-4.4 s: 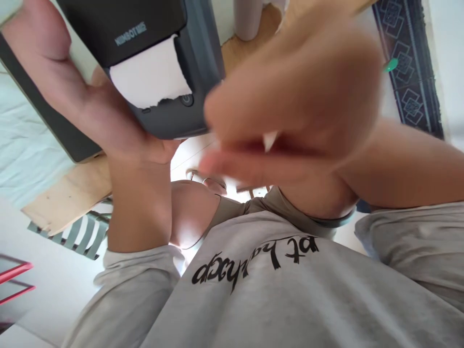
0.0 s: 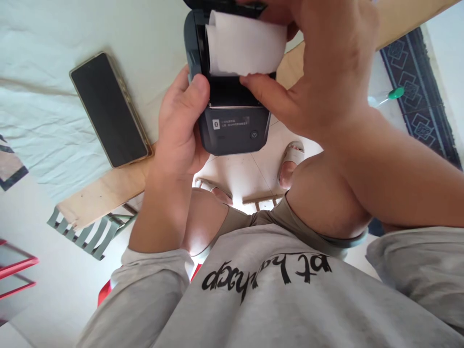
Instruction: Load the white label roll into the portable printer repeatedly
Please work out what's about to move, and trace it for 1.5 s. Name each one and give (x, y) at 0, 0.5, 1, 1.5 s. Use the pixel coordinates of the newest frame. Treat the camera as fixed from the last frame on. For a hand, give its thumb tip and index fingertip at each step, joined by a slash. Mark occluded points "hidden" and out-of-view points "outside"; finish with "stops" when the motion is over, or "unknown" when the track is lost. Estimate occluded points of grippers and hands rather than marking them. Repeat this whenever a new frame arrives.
white label roll: (245, 44) (227, 89) (239, 119) (236, 124)
left hand: (198, 65)/(216, 70) (216, 84)/(213, 61) (227, 104)/(214, 69) (218, 85)/(218, 63)
right hand: (238, 76)/outside (253, 115)/(241, 101) outside/(282, 27) (234, 90)/(225, 8)

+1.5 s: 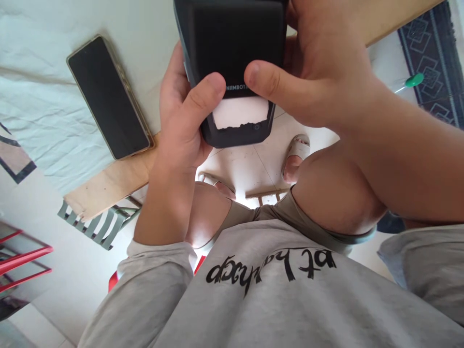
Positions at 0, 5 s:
white label roll: (241, 111) (257, 29)
left hand: (221, 64)/(222, 39) (206, 49)/(230, 22)
right hand: (239, 70)/outside (254, 52)/(258, 24)

